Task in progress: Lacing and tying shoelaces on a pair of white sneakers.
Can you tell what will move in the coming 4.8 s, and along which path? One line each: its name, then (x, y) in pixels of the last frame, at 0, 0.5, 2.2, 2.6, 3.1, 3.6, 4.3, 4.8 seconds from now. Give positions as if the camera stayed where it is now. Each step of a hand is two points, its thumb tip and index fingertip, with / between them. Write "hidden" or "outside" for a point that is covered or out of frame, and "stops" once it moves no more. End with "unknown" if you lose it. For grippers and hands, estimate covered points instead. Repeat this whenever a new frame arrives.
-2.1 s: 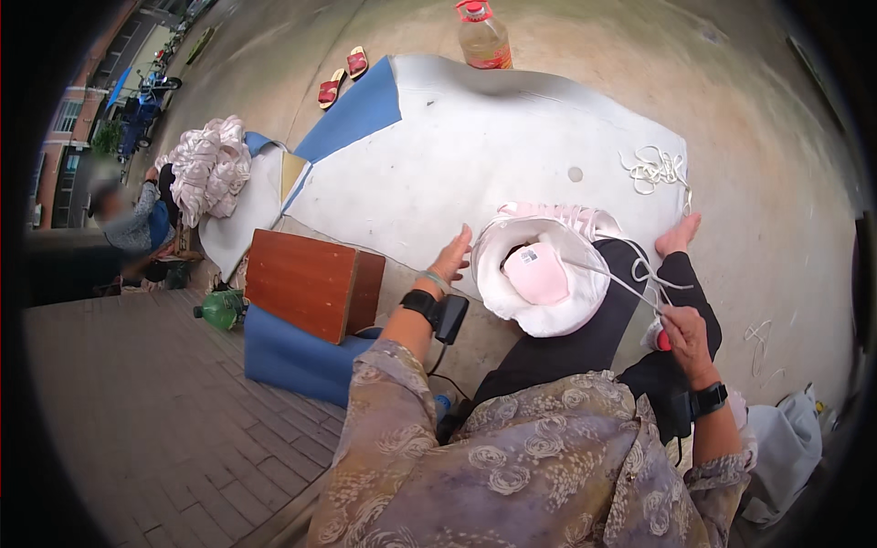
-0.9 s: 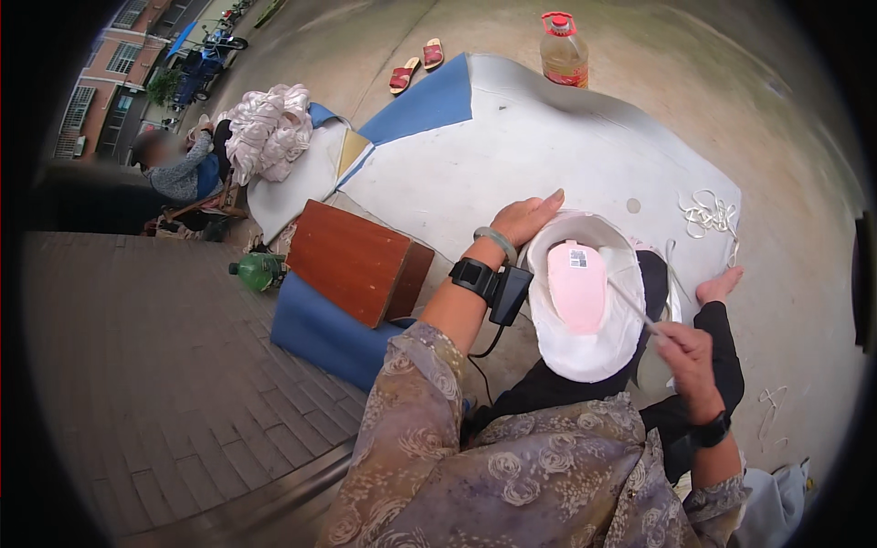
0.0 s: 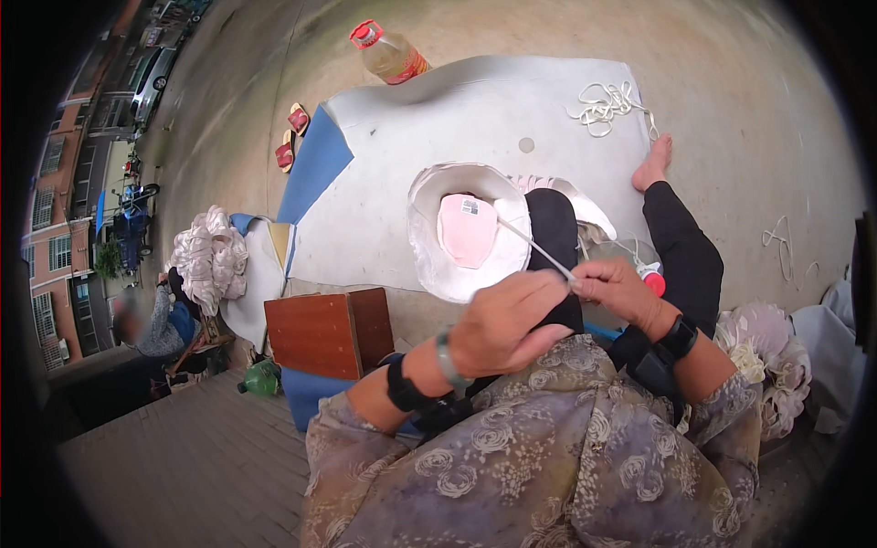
pink and white sneaker upper: (470, 236) (451, 243) (452, 314) (487, 278) (508, 265) (516, 263) (589, 211) (640, 220)
stack of pink and white sneaker uppers: (459, 205) (450, 212) (451, 302) (493, 387) (493, 387) (493, 387) (473, 319) (480, 289)
white bundling cord: (539, 249) (545, 282) (547, 301) (546, 303) (565, 288) (544, 276) (527, 265) (547, 250)
left hand: (547, 316)/(547, 272) (507, 277)/(516, 258) (430, 324)/(425, 296) (473, 260)/(460, 250) (507, 222)/(500, 228) (525, 207)/(515, 218) (504, 307)/(505, 290) (531, 293)/(529, 273)
right hand: (575, 285)/(573, 293) (573, 306)/(572, 315) (592, 331)/(591, 339) (587, 328)/(582, 331) (595, 320)/(593, 312) (548, 330)/(552, 296) (592, 273)/(591, 280) (641, 259)/(637, 273)

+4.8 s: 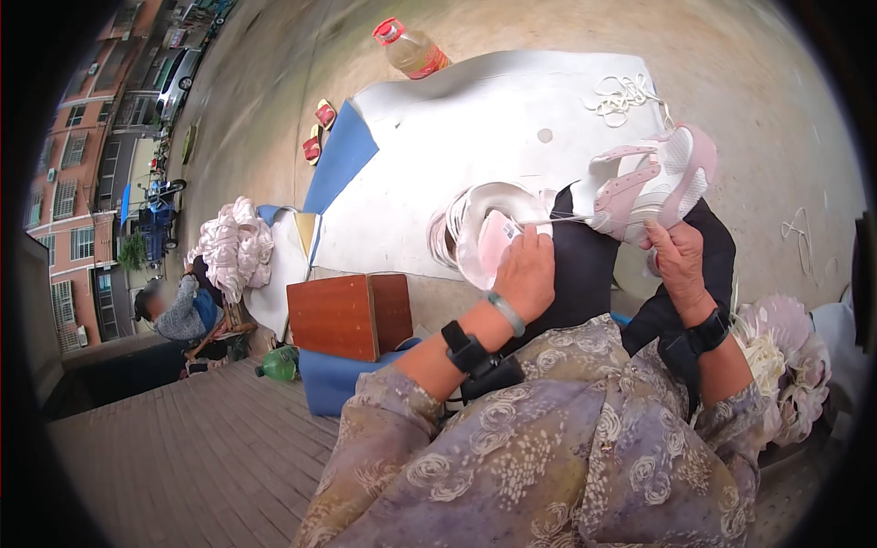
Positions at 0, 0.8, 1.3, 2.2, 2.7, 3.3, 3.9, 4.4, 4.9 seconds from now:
pink and white sneaker upper: (647, 185) (638, 181) (627, 184) (626, 235) (610, 274) (639, 250) (640, 241) (561, 188) (574, 204)
stack of pink and white sneaker uppers: (485, 233) (482, 239) (464, 229) stops
white bundling cord: (559, 219) (552, 230) (548, 218) (572, 238) (571, 257) (568, 279) stops
clear plastic jug with red cap: (636, 270) (636, 270) (636, 270) (636, 270) (636, 270) hidden hidden (664, 264) (646, 253)
left hand: (544, 263)/(542, 243) (526, 249)/(521, 245) (523, 221)/(498, 236) (582, 255)/(573, 229) (623, 193)/(612, 166) (583, 154)/(582, 174) (597, 248)/(584, 240) (524, 211)/(531, 222) (535, 221)/(541, 230)
right hand: (650, 223)/(648, 241) (639, 230)/(640, 242) (643, 222)/(633, 217) (667, 224)/(646, 218) (632, 244)/(607, 256) (679, 254)/(666, 241) (684, 245)/(667, 235) (645, 263)/(663, 249) (629, 259)/(640, 250)

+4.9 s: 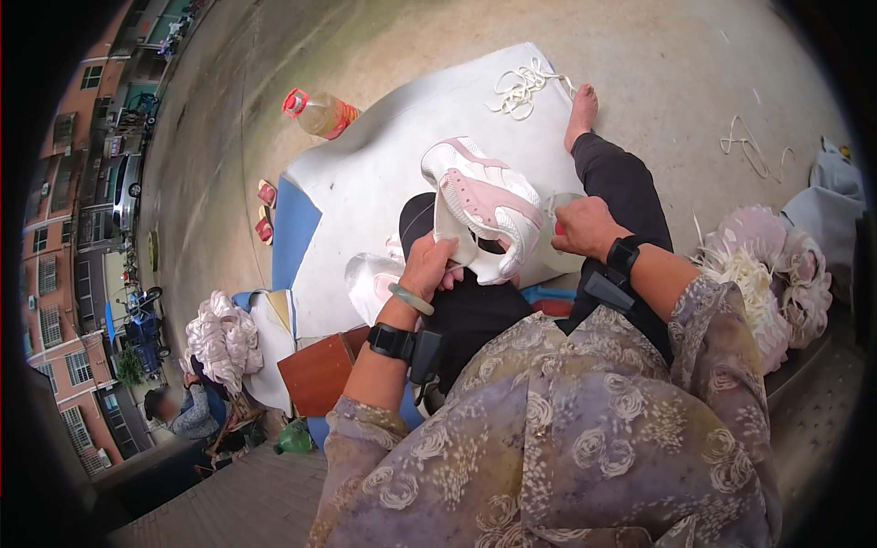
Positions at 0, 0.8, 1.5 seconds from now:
pink and white sneaker upper: (484, 208) (530, 236) (555, 222)
clear plastic jug with red cap: (559, 229) (577, 222) (577, 222)
left hand: (452, 238)/(462, 244) (500, 253)/(503, 257) (545, 242)/(525, 246)
right hand: (561, 238)/(571, 225) (575, 192)/(576, 188) (583, 248)/(588, 235)

